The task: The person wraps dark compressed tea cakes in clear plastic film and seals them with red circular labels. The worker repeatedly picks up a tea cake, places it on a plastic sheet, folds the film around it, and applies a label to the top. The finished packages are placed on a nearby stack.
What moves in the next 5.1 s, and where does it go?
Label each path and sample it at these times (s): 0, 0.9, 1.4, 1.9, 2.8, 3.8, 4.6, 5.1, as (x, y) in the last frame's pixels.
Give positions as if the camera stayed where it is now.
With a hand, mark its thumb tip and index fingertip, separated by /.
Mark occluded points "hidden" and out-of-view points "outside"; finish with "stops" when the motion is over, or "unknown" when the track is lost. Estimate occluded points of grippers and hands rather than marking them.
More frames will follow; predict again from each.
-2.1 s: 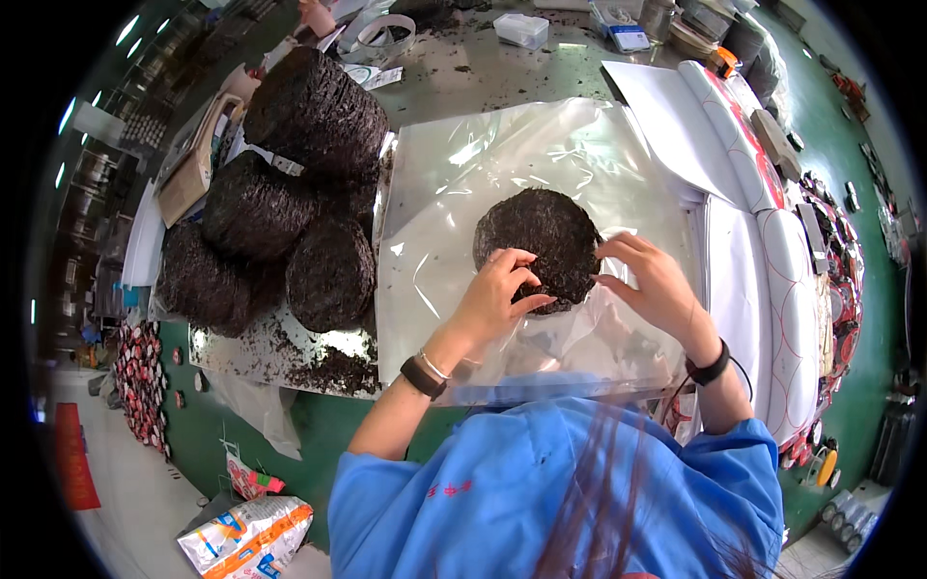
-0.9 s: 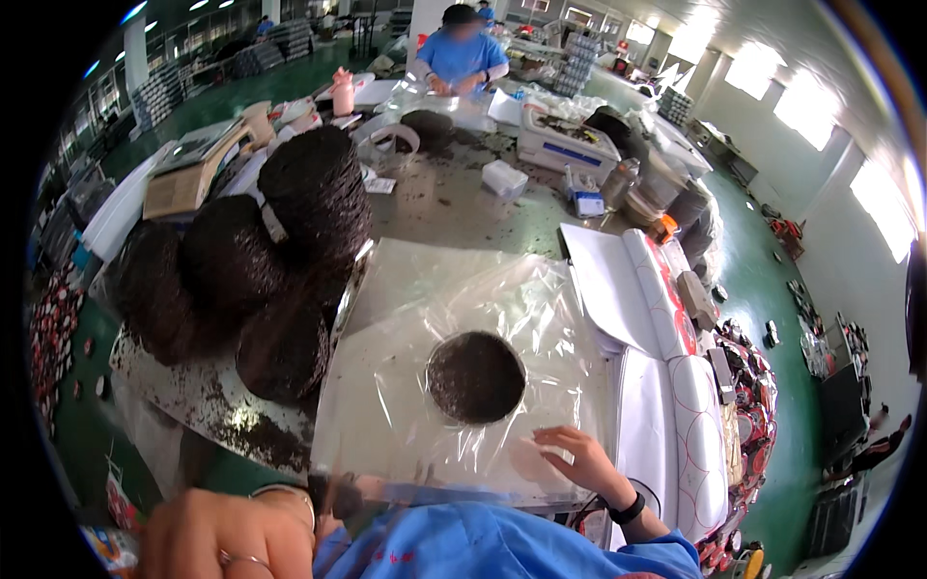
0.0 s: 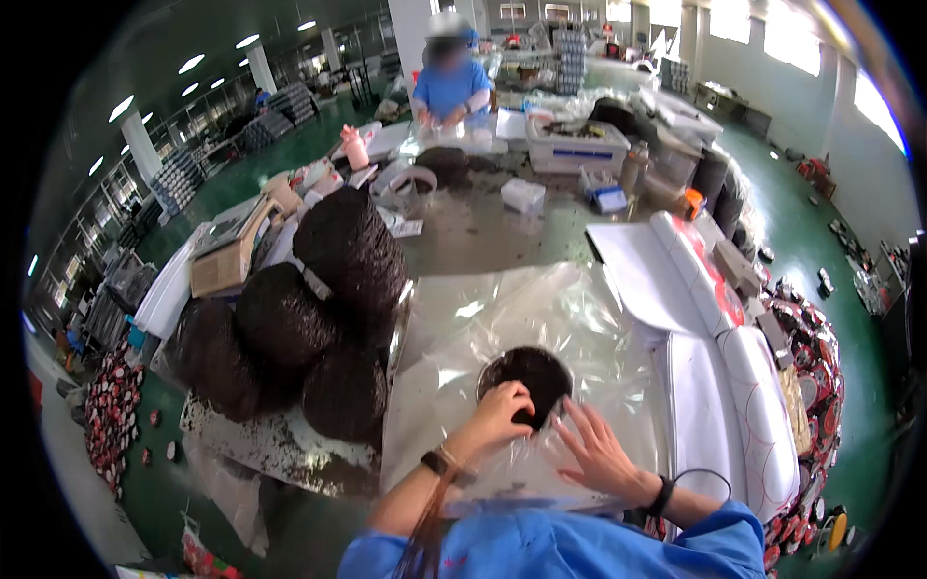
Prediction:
clear plastic film sheet: (521, 391) (544, 356) (530, 370) (540, 383) (529, 390) (516, 386) stops
left hand: (529, 432)/(528, 415) (544, 389)/(538, 383) (520, 419)/(522, 384) (511, 382)/(528, 380) (525, 391)/(535, 372) (504, 383)/(514, 369) (505, 384)/(514, 370) unknown
right hand: (562, 474)/(554, 424) (534, 434)/(536, 423) (531, 404)/(535, 392) (530, 406)/(556, 371) (531, 407)/(533, 388) (754, 499)/(770, 487) (754, 496)/(764, 489) (762, 490)/(770, 486)

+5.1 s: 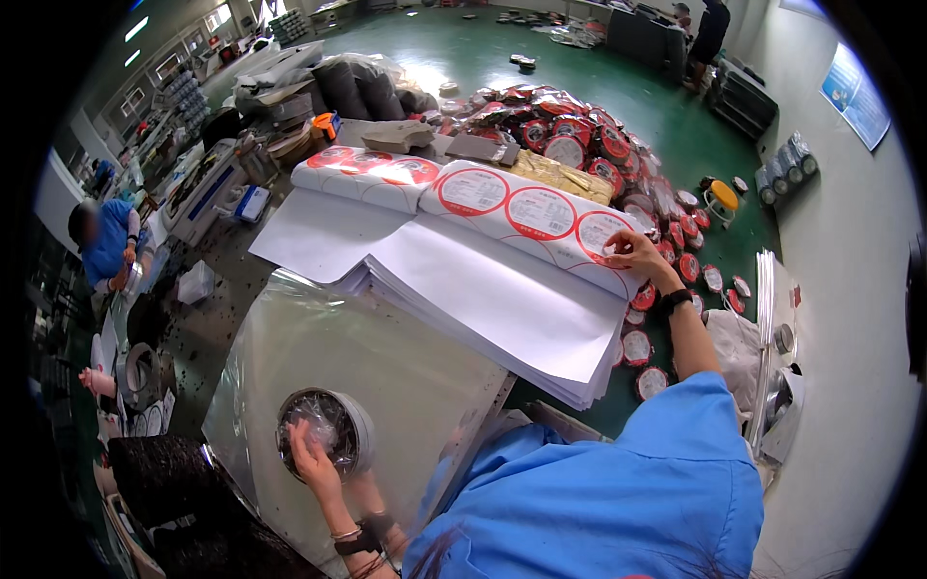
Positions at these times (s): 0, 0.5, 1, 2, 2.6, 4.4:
dark round tea cake: (321, 433) (322, 432) (326, 430) (325, 427) (309, 446) (313, 454)
clear plastic film sheet: (322, 430) (323, 430) (326, 427) (325, 427) (309, 446) (315, 456)
round white label with red rim: (604, 236) (701, 188) (320, 314) (318, 426) hidden hidden
round red printed label: (406, 171) (406, 171) (406, 171) (406, 171) (406, 171) (268, 414)
right hand: (606, 262)/(610, 251) (727, 206)/(718, 196) (371, 359)/(337, 359) (320, 461)/(289, 430) (337, 293)/(326, 279) (308, 446)/(277, 442)

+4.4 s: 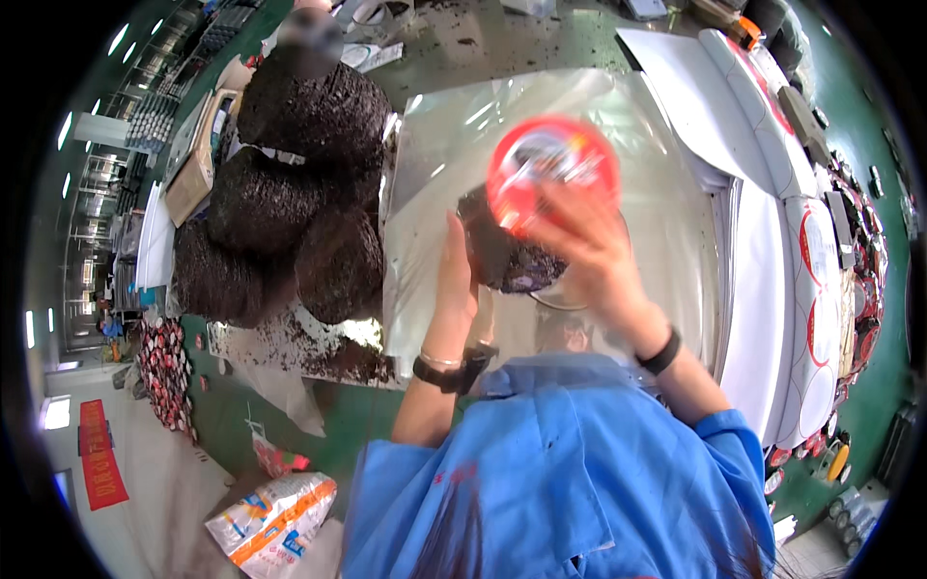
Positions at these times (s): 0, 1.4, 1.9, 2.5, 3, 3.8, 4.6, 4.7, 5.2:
dark round tea cake: (339, 265) (339, 265) (339, 265) (339, 265) (339, 265) (266, 256) (541, 216) stops
clear plastic film sheet: hidden (562, 240) (560, 245) (547, 253) (530, 248) (536, 238) stops
white ring mold: (569, 253) (565, 241) (573, 258) (531, 227) stops
left hand: (446, 213)/(485, 206) (558, 327)/(568, 276) (571, 330)/(569, 301) (595, 366)/(616, 313) (476, 305)/(462, 283) (251, 306)/(254, 292) (539, 264)/(527, 238) stops
right hand: (559, 247)/(538, 212) (645, 359)/(638, 300) (651, 349)/(656, 339) (636, 264)/(618, 254) (641, 318)/(630, 314) (635, 301)/(631, 303) (589, 187)/(589, 173) (592, 183)/(593, 174) (694, 147)/(694, 139)

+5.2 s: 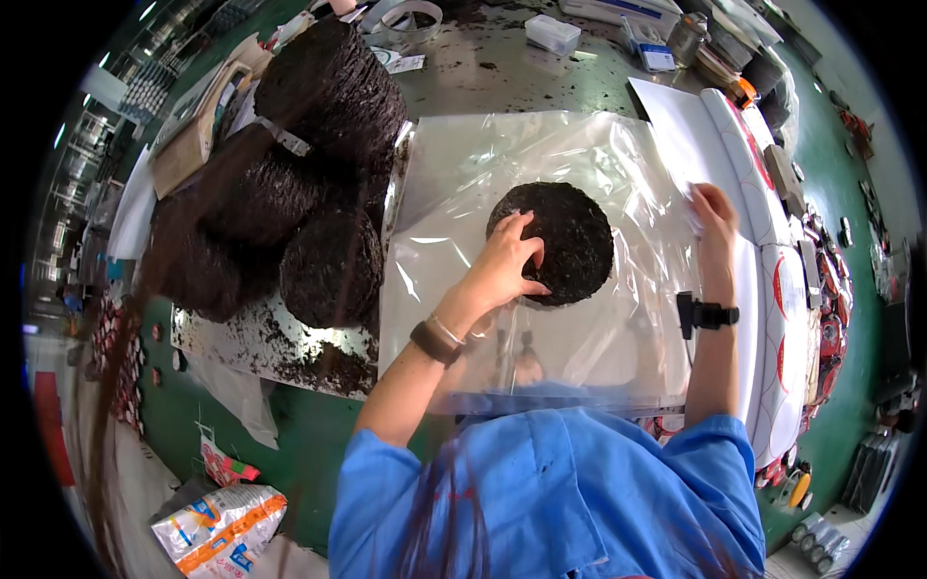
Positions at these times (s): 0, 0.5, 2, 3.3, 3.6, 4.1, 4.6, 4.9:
dark round tea cake: (550, 243) (548, 243) (545, 240) (545, 258) (546, 257) (538, 255) (532, 254) (540, 253)
clear plastic film sheet: (542, 263) (542, 263) (542, 263) (538, 225) (552, 255) (539, 253) (532, 252) (542, 250)
left hand: (543, 291)/(534, 263) (541, 289)/(530, 261) (494, 357)/(474, 301) (529, 268)/(536, 224) (536, 247)/(550, 235) (528, 246)/(534, 232) (514, 246)/(521, 229) (531, 246)/(538, 227)
right hand: (691, 194)/(691, 187) (589, 215)/(594, 209) (578, 370)/(602, 314) (556, 263)/(558, 241) (556, 263)/(573, 236) (557, 273)/(563, 238) (760, 355)/(770, 347) (771, 357)/(774, 355)

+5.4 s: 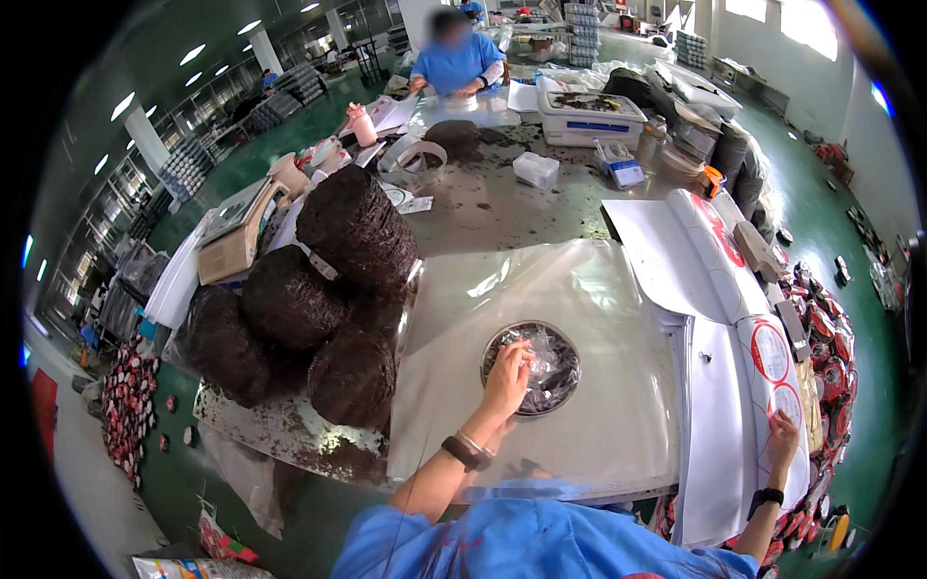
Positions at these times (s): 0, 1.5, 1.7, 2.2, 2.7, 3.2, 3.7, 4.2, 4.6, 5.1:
dark round tea cake: (530, 368) (525, 367) (522, 368) (528, 366) (561, 363) (538, 339) (520, 343) (501, 346) (490, 351) (714, 262)
clear plastic film sheet: (533, 363) (526, 367) (523, 369) (529, 366) (559, 364) (535, 342) (519, 345) (501, 347) (490, 351) (714, 262)
round white label with red rim: (786, 407) (534, 351) (525, 355) (527, 362) hidden hidden hidden hidden hidden hidden
round red printed label: hidden hidden hidden hidden (726, 244) (725, 241) (732, 234) (700, 198) (490, 339) (721, 269)
left hand: (524, 365)/(529, 346) (530, 353)/(526, 335) (531, 355)/(522, 338) (489, 348)/(486, 339) (512, 382)/(499, 339) (470, 364)/(463, 346) (478, 361)/(470, 353) (454, 352)/(462, 351) (475, 351)/(469, 342) (515, 366)/(503, 337)
right hand: (768, 426)/(776, 414) (549, 386)/(526, 370) (552, 341)/(539, 320) (510, 374)/(511, 334) (595, 353)/(582, 330) (716, 253)/(729, 247) (733, 244)/(736, 249) (694, 275)/(695, 259) (508, 396)/(491, 369) (719, 310)/(709, 274)

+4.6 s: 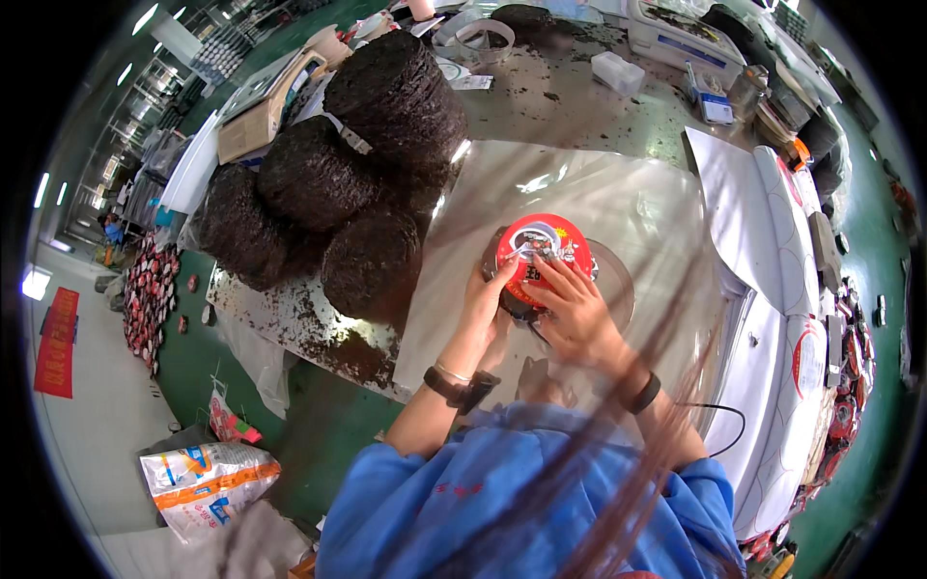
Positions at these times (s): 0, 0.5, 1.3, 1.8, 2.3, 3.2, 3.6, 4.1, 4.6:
dark round tea cake: (537, 269) (799, 246) (667, 396) (668, 397) (879, 400) hidden hidden hidden hidden
clear plastic film sheet: (537, 269) (799, 246) (667, 396) (668, 397) (879, 400) hidden hidden hidden hidden
clear plastic film sheet: hidden (582, 302) (582, 302) (582, 302) (582, 302) (576, 304) (562, 304) (561, 308) (568, 300)
white ring mold: (579, 294) (579, 294) (579, 294) (579, 294) (579, 294) (612, 373) (575, 289) stops
round red printed label: (543, 258) (805, 259) (672, 400) (669, 400) (881, 401) hidden hidden hidden hidden
left hand: (515, 258)/(510, 244) (561, 289)/(552, 250) (609, 437)/(657, 399) (615, 431)/(652, 394) (574, 371)/(579, 320) (566, 440)/(574, 416) (581, 438)/(603, 417) (408, 283)/(397, 266) (389, 281)/(387, 272)
right hand: (543, 317)/(531, 282) (793, 304)/(789, 256) (673, 391)/(678, 342) (694, 389)/(699, 378) (699, 416)/(730, 350) (640, 354)/(643, 339) (630, 366)/(636, 364) (630, 386)/(625, 383) (630, 377)/(626, 377)

